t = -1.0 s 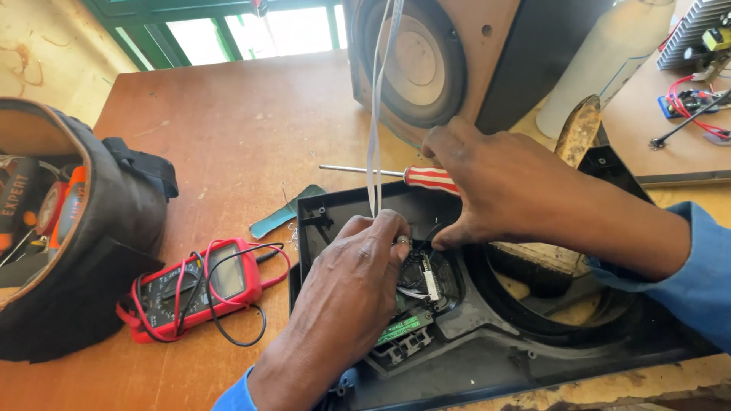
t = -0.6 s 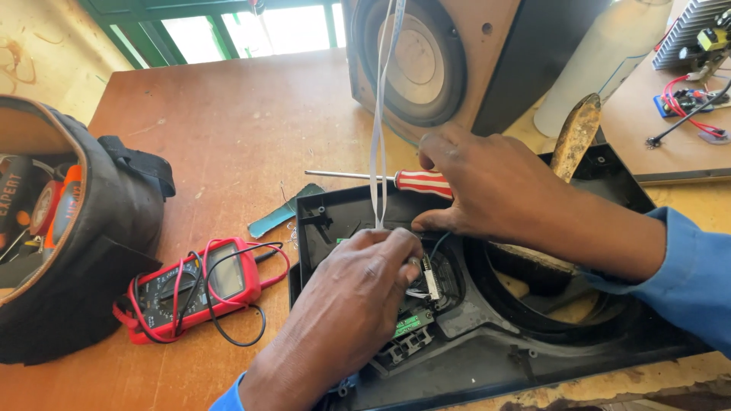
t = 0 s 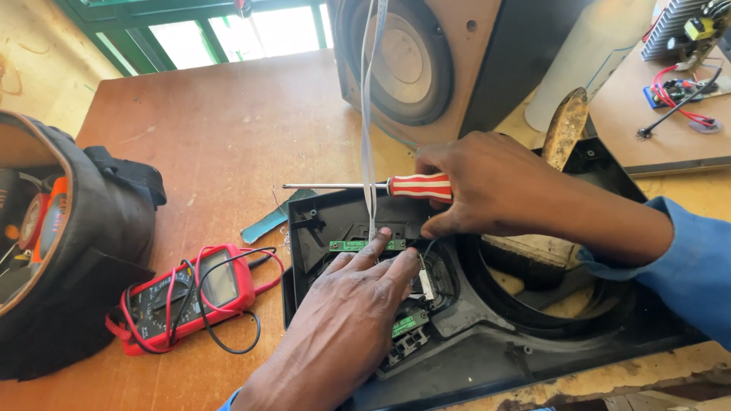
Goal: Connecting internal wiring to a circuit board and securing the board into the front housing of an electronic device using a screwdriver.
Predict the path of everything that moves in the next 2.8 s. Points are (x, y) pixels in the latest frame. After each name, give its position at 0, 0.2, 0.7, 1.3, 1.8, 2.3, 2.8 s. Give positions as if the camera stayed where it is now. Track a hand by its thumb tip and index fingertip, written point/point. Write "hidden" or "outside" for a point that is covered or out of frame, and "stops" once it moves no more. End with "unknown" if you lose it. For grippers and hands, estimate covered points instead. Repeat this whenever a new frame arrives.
red and white striped screwdriver: (386, 186) (381, 193) (370, 195) (369, 192) (372, 196) (373, 204) (401, 195)
left hand: (402, 287)/(407, 283) (401, 290)/(415, 271) (401, 290)/(422, 257) (398, 292)/(425, 262) (387, 309)/(421, 284) (388, 299)/(420, 273) (414, 279)/(425, 260)
right hand: (426, 238)/(428, 183) (429, 232)/(430, 192) (418, 232)/(417, 194) (413, 228)/(417, 194) (418, 226)/(419, 198) (417, 226)/(415, 197) (441, 224)/(439, 184)

